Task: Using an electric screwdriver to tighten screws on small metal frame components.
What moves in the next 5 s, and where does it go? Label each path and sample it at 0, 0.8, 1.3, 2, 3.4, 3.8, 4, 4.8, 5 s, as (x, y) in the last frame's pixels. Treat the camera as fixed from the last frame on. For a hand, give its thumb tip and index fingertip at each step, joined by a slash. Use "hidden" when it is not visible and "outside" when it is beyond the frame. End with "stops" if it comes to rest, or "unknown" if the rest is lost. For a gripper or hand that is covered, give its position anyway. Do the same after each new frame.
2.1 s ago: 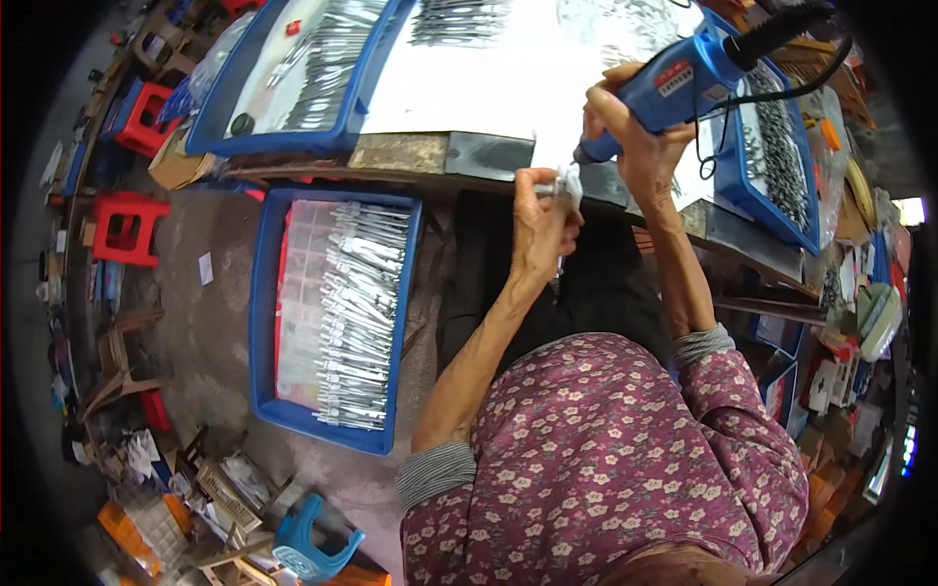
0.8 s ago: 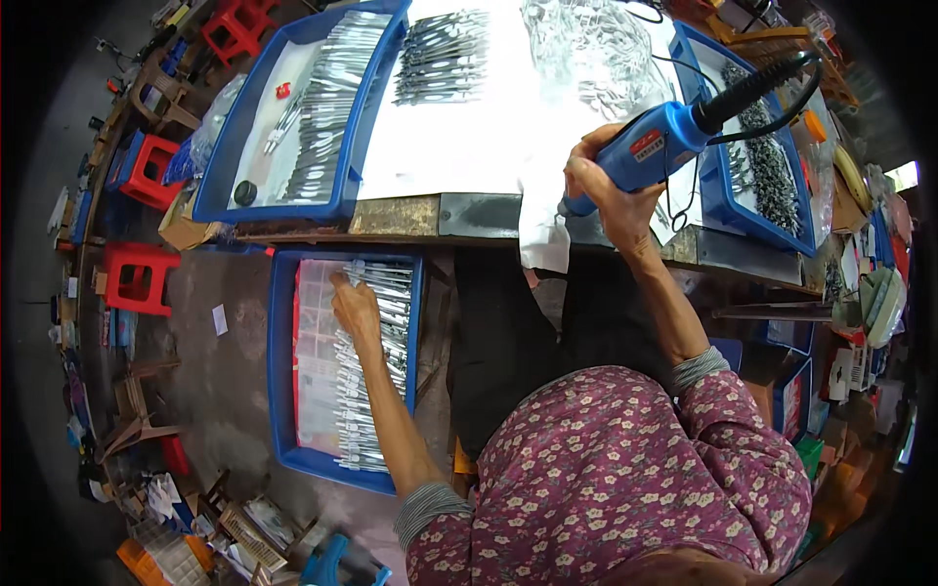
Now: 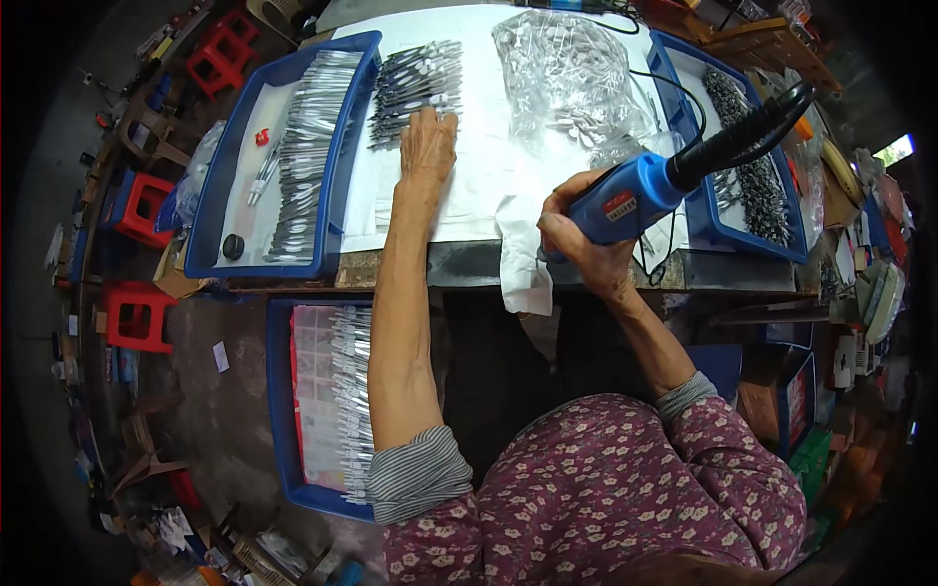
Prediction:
blue electric screwdriver: (626, 198) (628, 192) (628, 191) (635, 185) (620, 180) (607, 176) (617, 172) stops
small metal frame component: hidden (415, 135) (416, 137) (529, 303) (534, 305) stops
left hand: (444, 131)/(449, 125) (441, 143)/(446, 135) (415, 135)/(427, 115) (541, 283)/(524, 267) stops
right hand: (545, 218)/(558, 199) (543, 212)/(556, 194) (542, 214)/(554, 191) (553, 208)/(562, 184) (534, 219)/(540, 201) (528, 218)/(535, 202) (532, 212)/(536, 195) stops

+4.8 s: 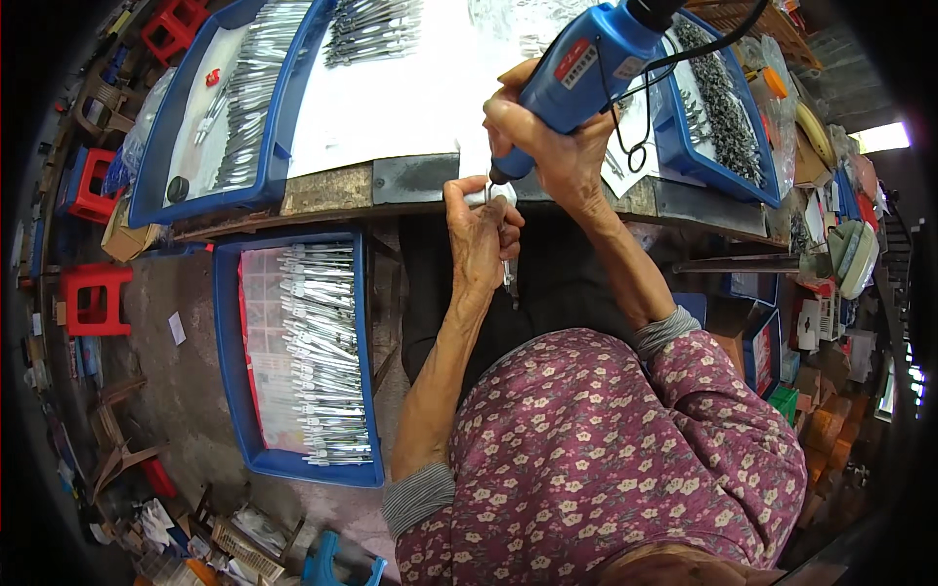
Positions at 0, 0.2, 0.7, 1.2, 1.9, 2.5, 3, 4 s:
blue electric screwdriver: (589, 64) (590, 60) (543, 71) (607, 58) (601, 82) (599, 101) (601, 94) (604, 109)
small metal frame component: (501, 226) (501, 225) (499, 224) (501, 216) (289, 263) (311, 254) hidden hidden
left hand: (502, 195)/(487, 187) (501, 196)/(486, 187) (500, 198)/(485, 187) (504, 195)/(487, 185) (288, 258)/(285, 263) (297, 253)/(280, 257) (363, 101)/(364, 92) (376, 25)/(383, 5)
right hand: (494, 107)/(498, 86) (495, 105)/(501, 83) (467, 119)/(474, 104) (504, 100)/(514, 74) (513, 107)/(521, 86) (511, 119)/(522, 105) stops

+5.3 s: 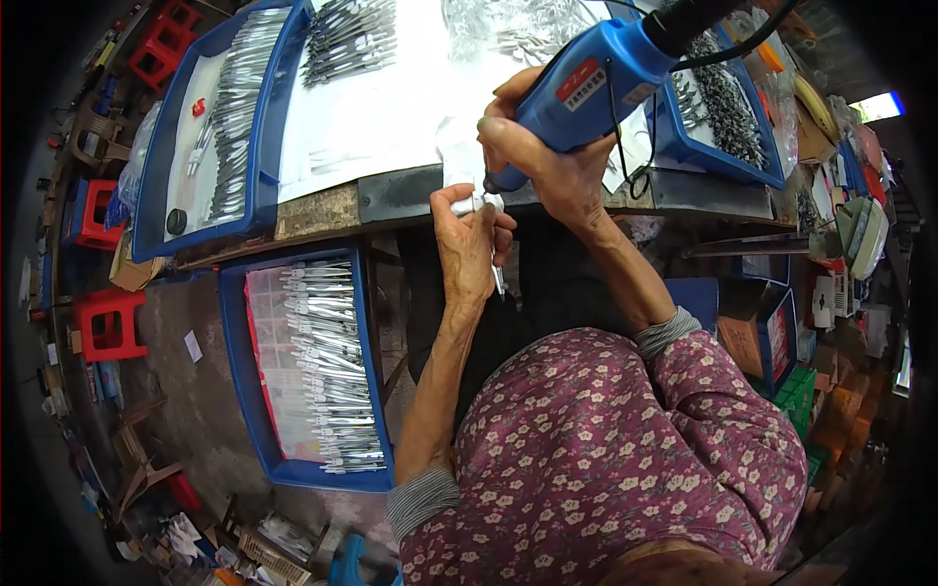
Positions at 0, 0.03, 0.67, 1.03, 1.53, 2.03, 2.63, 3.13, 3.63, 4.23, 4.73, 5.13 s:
blue electric screwdriver: (592, 84) (592, 84) (576, 73) (566, 70) (563, 80) (560, 63) (554, 64) (548, 66) (513, 77) (568, 60) (547, 63) (558, 72)
small metal frame component: (487, 230) (487, 231) (490, 231) (491, 232) (492, 232) (493, 230) (494, 229) (494, 231) (493, 234) (492, 228) (304, 288) (300, 280)
left hand: (493, 201)/(473, 192) (493, 201)/(473, 192) (495, 199)/(471, 195) (495, 201)/(472, 197) (495, 199)/(474, 197) (495, 199)/(473, 196) (494, 201)/(473, 195) (494, 202)/(472, 195) (491, 203)/(471, 198) (497, 199)/(479, 196) (308, 285)/(308, 284) (289, 273)/(278, 277)
right hand: (490, 124)/(498, 100) (490, 125)/(497, 101) (476, 125)/(481, 100) (469, 125)/(473, 100) (471, 131)/(475, 113) (468, 121)/(472, 97) unknown

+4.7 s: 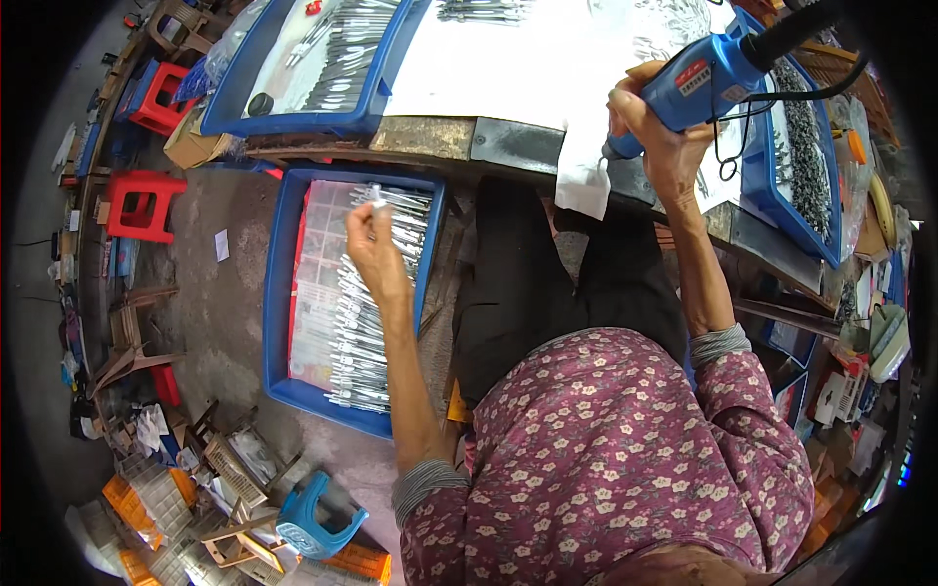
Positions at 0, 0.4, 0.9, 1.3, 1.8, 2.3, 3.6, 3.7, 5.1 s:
blue electric screwdriver: (699, 82) (707, 93) (695, 121) (701, 115) (692, 121) (693, 129) (708, 104) (707, 103) (712, 95)
small metal frame component: hidden hidden hidden hidden hidden (490, 17) (586, 208) stops
left hand: (386, 207)/(385, 206) (360, 193)/(345, 195) (358, 203)/(344, 202) (474, 62)/(477, 55) (520, 24)/(527, 19) (513, 23)/(525, 11) (598, 181)/(583, 165) stops
right hand: (616, 95)/(622, 76) (622, 102)/(627, 88) (613, 116)/(626, 106) (617, 113)/(632, 96) (614, 119)/(635, 93) (613, 124)/(631, 103) (623, 107)/(638, 92) (623, 106)/(638, 91) (617, 111)/(628, 98)

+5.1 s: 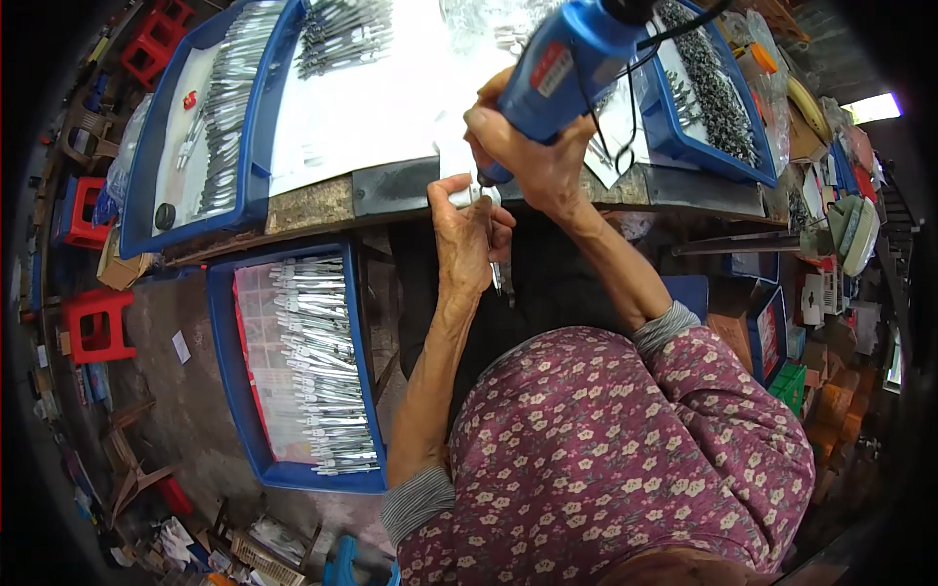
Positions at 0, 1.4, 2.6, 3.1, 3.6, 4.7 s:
blue electric screwdriver: (569, 66) (555, 57) (568, 55) (562, 48) (555, 83) (563, 107)
small metal frame component: (488, 226) (491, 224) (490, 227) (286, 284) (297, 276) hidden
left hand: (487, 191)/(472, 184) (487, 194)/(472, 186) (490, 200)/(477, 192) (289, 283)/(287, 281) (291, 290)/(269, 290) (364, 20)/(372, 5)
right hand: (472, 122)/(477, 104) (459, 113)/(463, 85) (480, 101)/(486, 72) (477, 96)/(479, 70) (473, 117)/(482, 90) (476, 133)/(491, 98)

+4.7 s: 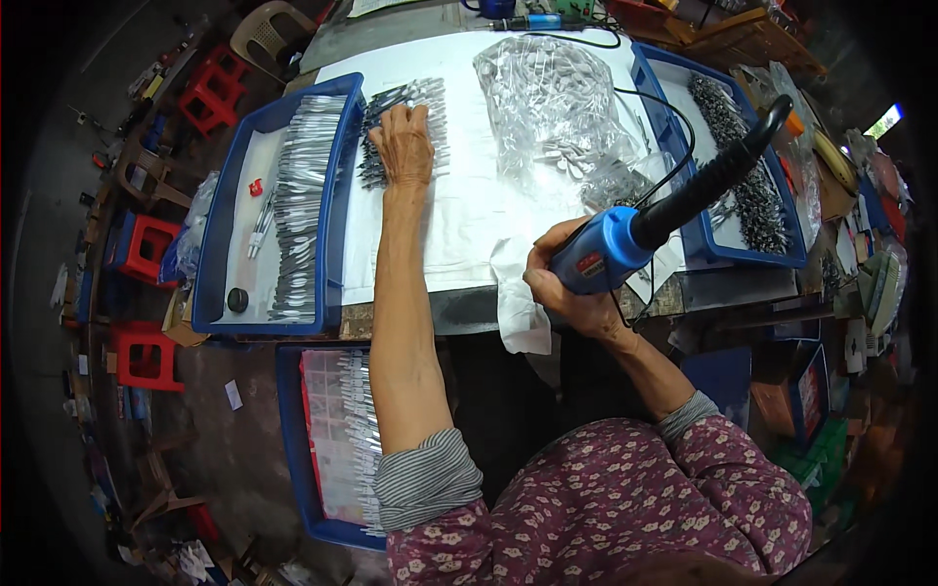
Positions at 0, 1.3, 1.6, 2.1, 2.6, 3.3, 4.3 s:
blue electric screwdriver: (604, 249) (633, 228) (627, 231) (622, 229) (622, 227) (592, 216) (608, 229)
small metal frame component: (399, 117) (535, 343) stops
left hand: (418, 127)/(424, 112) (543, 317)/(527, 306) stops
right hand: (528, 274)/(541, 244) (545, 269)/(551, 242) (540, 274)/(546, 247) (534, 275)/(540, 248) (537, 271)/(542, 246) (519, 272)/(522, 253) (524, 275)/(527, 249)

